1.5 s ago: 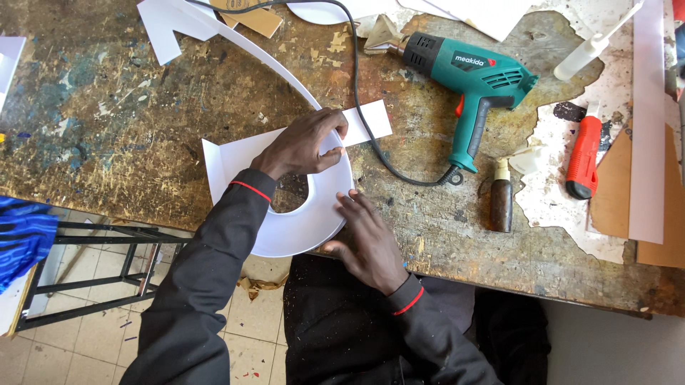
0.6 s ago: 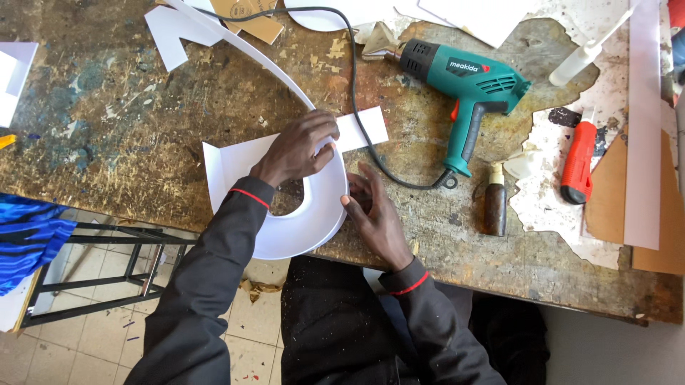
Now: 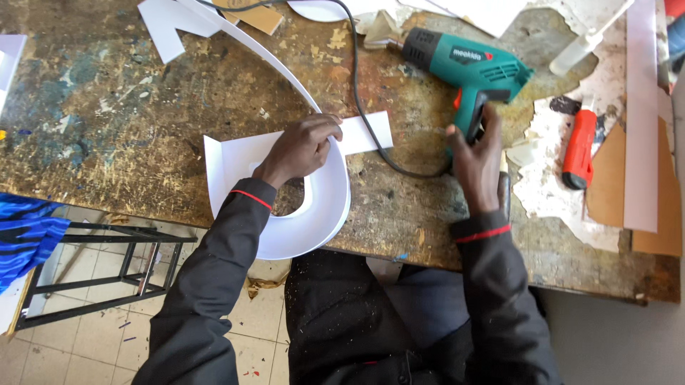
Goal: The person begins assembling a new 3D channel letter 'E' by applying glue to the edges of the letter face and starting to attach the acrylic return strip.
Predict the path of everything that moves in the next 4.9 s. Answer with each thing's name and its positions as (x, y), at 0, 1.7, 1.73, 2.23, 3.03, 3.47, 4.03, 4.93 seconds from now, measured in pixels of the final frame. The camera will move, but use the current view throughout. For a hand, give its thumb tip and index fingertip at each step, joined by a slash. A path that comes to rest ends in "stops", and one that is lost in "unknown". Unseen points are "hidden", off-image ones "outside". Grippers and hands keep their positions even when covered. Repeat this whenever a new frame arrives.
white acrylic channel letter with attached return strip: (324, 191) (321, 195) (322, 194) (321, 194) (321, 193) (307, 187) stops
teal heat gun: (469, 67) (497, 212) (500, 212) (526, 217) (516, 200) (511, 198) (493, 199) (493, 217)
left hand: (324, 138)/(339, 141) (321, 139)/(333, 143) (321, 139)/(333, 144) (324, 140)/(335, 143) (324, 135)/(334, 139) (304, 130)/(310, 131) (289, 128)/(299, 130) (290, 124)/(301, 131)
right hand: (453, 126)/(488, 102) (488, 244)/(504, 254) (494, 245)/(505, 234) (535, 229)/(545, 187) (505, 228)/(519, 232) (502, 230)/(512, 221) (490, 229)/(501, 200) (494, 251)/(518, 200)

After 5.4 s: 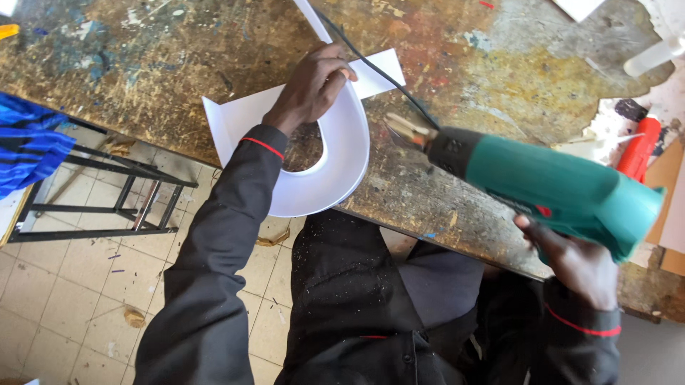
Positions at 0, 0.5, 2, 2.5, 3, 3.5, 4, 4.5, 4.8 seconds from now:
teal heat gun: (541, 187) (535, 164) (550, 146) (536, 142) (549, 134) (545, 148) (546, 158) (542, 156) (540, 164)
left hand: (343, 72)/(353, 82) (343, 73)/(350, 84) (356, 87)/(341, 65) (358, 83)/(346, 68) (357, 76)/(352, 75) (346, 52)/(350, 76) (321, 69)/(340, 74) (321, 67)/(336, 75) (318, 65)/(333, 74)
right hand: (520, 217)/(537, 220) (512, 199)/(521, 217) (509, 182)/(516, 202) (509, 187)/(514, 190) (526, 180)/(519, 189) (532, 190)/(529, 190) (533, 199)/(533, 194) (532, 196)/(532, 191) (530, 204)/(528, 207)

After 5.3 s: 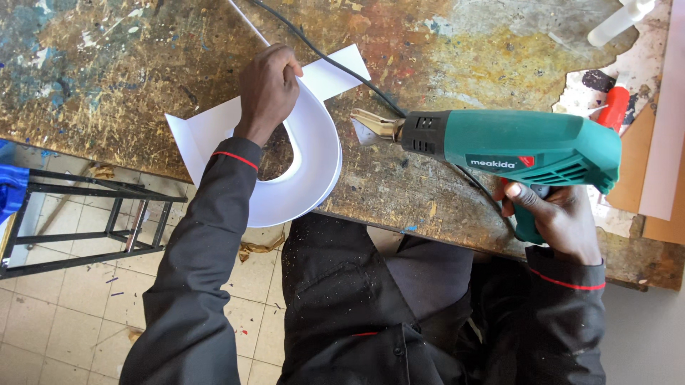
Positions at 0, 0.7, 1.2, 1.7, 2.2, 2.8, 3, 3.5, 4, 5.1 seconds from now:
white acrylic channel letter with attached return strip: (311, 151) (308, 150) (309, 150) (310, 148) (314, 149) (316, 153) (327, 157) (367, 159) (374, 150) (382, 127)
teal heat gun: (513, 142) (494, 145) (498, 140) (519, 105) outside (498, 16) stops
left hand: (281, 68)/(295, 75) (279, 68)/(296, 74) (283, 66)/(298, 73) (287, 66)/(301, 72) (314, 74)/(303, 71) (317, 76)/(307, 65) (329, 75)/(320, 66) (358, 79)/(371, 73) (351, 104)/(362, 99) (384, 89)/(382, 91)
right hand: (507, 185)/(506, 180) (494, 190)/(501, 207) (494, 189)/(493, 178) (484, 168)/(507, 145) (482, 21)/(469, 24) (427, 172)/(449, 145) (334, 176)/(360, 131) (396, 170)/(401, 118) (404, 146)/(402, 120) (401, 131)/(406, 106)

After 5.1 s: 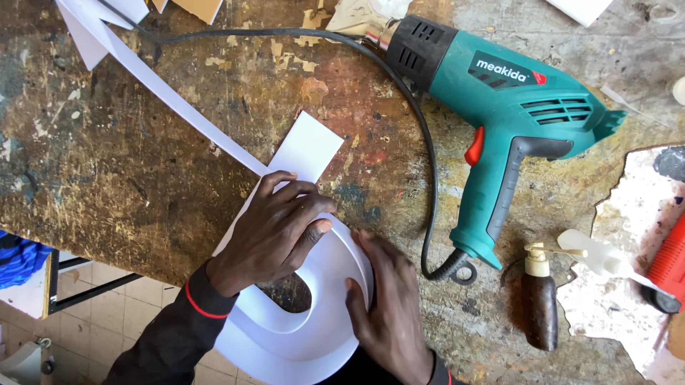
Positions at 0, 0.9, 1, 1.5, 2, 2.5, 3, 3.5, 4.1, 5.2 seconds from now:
white acrylic channel letter with attached return strip: (324, 276) (321, 283) (321, 285) (323, 282) (324, 285) (324, 289) (330, 287) (326, 289) (318, 292) (321, 291)
small translucent white glue bottle: (591, 253) (591, 253) (591, 253) (591, 253) (591, 253) (591, 253) (591, 253) (488, 378) (323, 297) (338, 299)
right hand: (351, 279)/(362, 233) (351, 262)/(337, 214) (350, 262)/(336, 214) (353, 264)/(348, 215) (345, 270)/(333, 218) (318, 294)/(328, 241) (564, 277)/(642, 253) (461, 371)/(506, 364) (336, 292)/(318, 295) (351, 300)/(331, 300)

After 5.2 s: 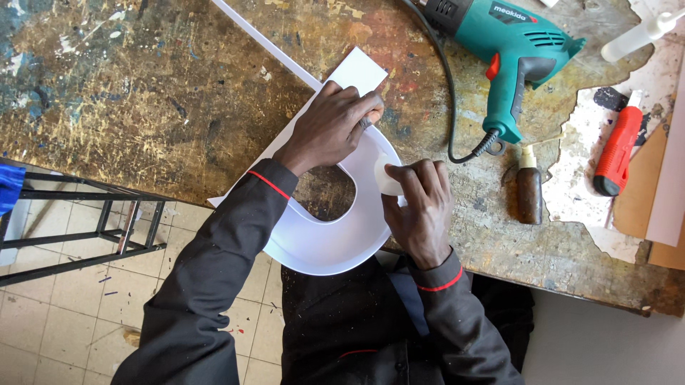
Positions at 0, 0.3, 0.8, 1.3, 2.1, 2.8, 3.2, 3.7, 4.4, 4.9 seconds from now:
white acrylic channel letter with attached return strip: (364, 186) (366, 187) (358, 186) (365, 185) (368, 183) (369, 157) (373, 149) (376, 147) stops
small translucent white glue bottle: (389, 178) (391, 179) (368, 157) (420, 184) (574, 141) stops
left hand: (376, 117)/(376, 118) (369, 117)/(372, 117) (366, 109)/(381, 101) (369, 114)/(381, 106) (367, 113)/(375, 112) (365, 109)/(370, 110) (365, 108)/(363, 109) (361, 108)/(368, 111) (352, 90)/(367, 98) (350, 99)/(357, 103)
right hand: (397, 181)/(388, 171) (397, 184)/(392, 173) (375, 161)/(369, 152) (412, 186)/(424, 177) (585, 163)/(614, 148) (392, 135)/(383, 131) (394, 132)/(384, 130) (396, 127)/(385, 122) (394, 129)/(381, 116) (392, 131)/(380, 118)

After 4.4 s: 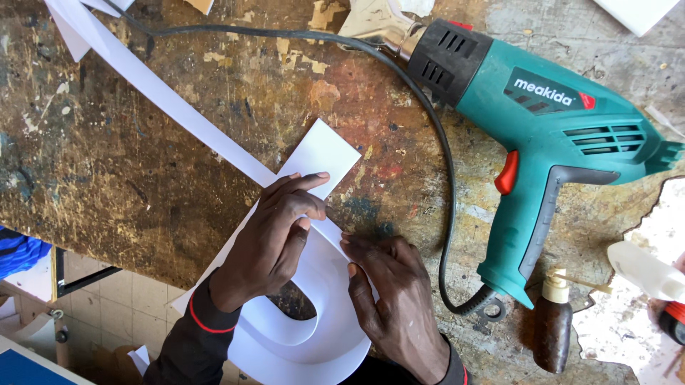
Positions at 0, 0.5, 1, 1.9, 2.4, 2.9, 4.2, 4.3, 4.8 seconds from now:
white acrylic channel letter with attached return strip: (330, 292) (329, 292) (330, 294) (330, 291) (330, 288) (328, 297) (330, 280) (328, 278) (335, 291)
brown spray bottle with cream nozzle: (552, 328) (552, 328) (552, 328) (552, 328) (552, 328) (552, 328) (348, 341) (349, 333) (321, 308)
left hand: (299, 216)/(321, 222) (298, 225)/(310, 226) (297, 224)/(312, 231) (297, 221)/(320, 228) (305, 224)/(326, 234) (306, 223)/(326, 235) (321, 209)/(326, 222) (322, 208)/(326, 222) (325, 206)/(330, 217)
right hand: (356, 265)/(344, 239) (355, 265)/(342, 241) (354, 268)/(343, 242) (356, 264)/(344, 240) (356, 264)/(346, 236) (355, 268)/(352, 241) (304, 357)/(354, 345) (315, 340)/(356, 343) (300, 314)/(338, 316)

